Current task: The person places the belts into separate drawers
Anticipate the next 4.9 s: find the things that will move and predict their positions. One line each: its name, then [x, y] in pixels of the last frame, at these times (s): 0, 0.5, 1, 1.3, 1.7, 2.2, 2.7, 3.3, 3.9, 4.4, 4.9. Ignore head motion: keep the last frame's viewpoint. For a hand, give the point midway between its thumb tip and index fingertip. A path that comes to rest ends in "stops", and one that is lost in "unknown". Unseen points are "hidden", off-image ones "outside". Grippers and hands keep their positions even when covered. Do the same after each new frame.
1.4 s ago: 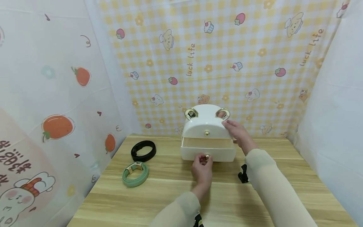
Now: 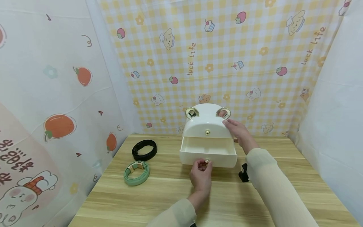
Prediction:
left hand: [207, 163] [209, 166] [208, 167] [208, 166] [209, 166] [208, 167] [200, 165] [179, 158] [156, 147] [137, 148] [126, 162]

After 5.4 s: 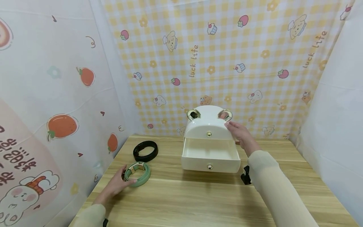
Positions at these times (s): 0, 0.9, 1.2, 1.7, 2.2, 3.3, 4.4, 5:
coiled green belt: [138, 174] [137, 174] [138, 174] [135, 173] [136, 169] [151, 150] [191, 140] [205, 145]
left hand: [127, 174] [130, 177] [130, 177] [129, 175] [129, 171] [144, 151] [185, 140] [200, 145]

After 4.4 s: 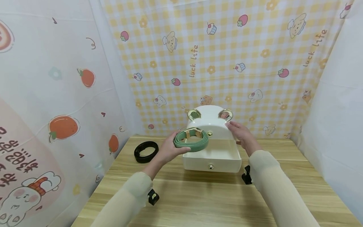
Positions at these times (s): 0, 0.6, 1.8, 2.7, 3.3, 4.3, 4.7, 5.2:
coiled green belt: [191, 140] [205, 145] [213, 150] [212, 151] [213, 152] stops
left hand: [186, 140] [201, 145] [212, 149] [210, 151] [211, 151] [207, 148] [203, 139] [204, 145]

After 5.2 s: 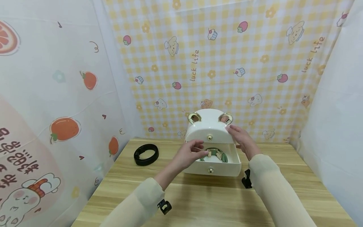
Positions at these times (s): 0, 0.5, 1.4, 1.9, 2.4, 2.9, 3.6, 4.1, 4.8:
white rectangular drawer with gold knob: [212, 164] [212, 164] [212, 164] [211, 163] [211, 157] [210, 152] [210, 148] stops
left hand: [205, 148] [208, 161] [211, 173] [211, 170] [210, 163] [210, 156] [210, 152] [207, 160] [209, 162]

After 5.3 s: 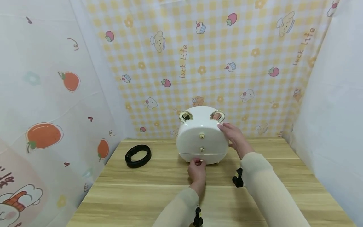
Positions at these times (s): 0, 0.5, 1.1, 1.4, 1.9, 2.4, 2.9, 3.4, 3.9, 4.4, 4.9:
white curved drawer with gold knob: [202, 158] [202, 159] [202, 162] [202, 164] [202, 169] [203, 175] [203, 177] stops
left hand: [201, 163] [201, 163] [201, 167] [202, 171] [202, 176] [202, 183] [202, 187] [190, 190] [165, 182] [145, 163] [130, 152]

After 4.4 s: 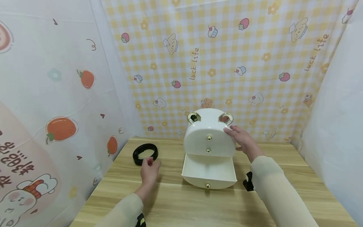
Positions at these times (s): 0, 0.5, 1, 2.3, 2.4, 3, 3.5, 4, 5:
coiled black belt: [145, 154] [145, 154] [145, 154] [146, 153] [146, 153] [148, 153] [154, 152] [159, 153] [184, 160]
left hand: [153, 161] [138, 150] [135, 153] [140, 158] [140, 158] [141, 155] [146, 154] [151, 156] [176, 162]

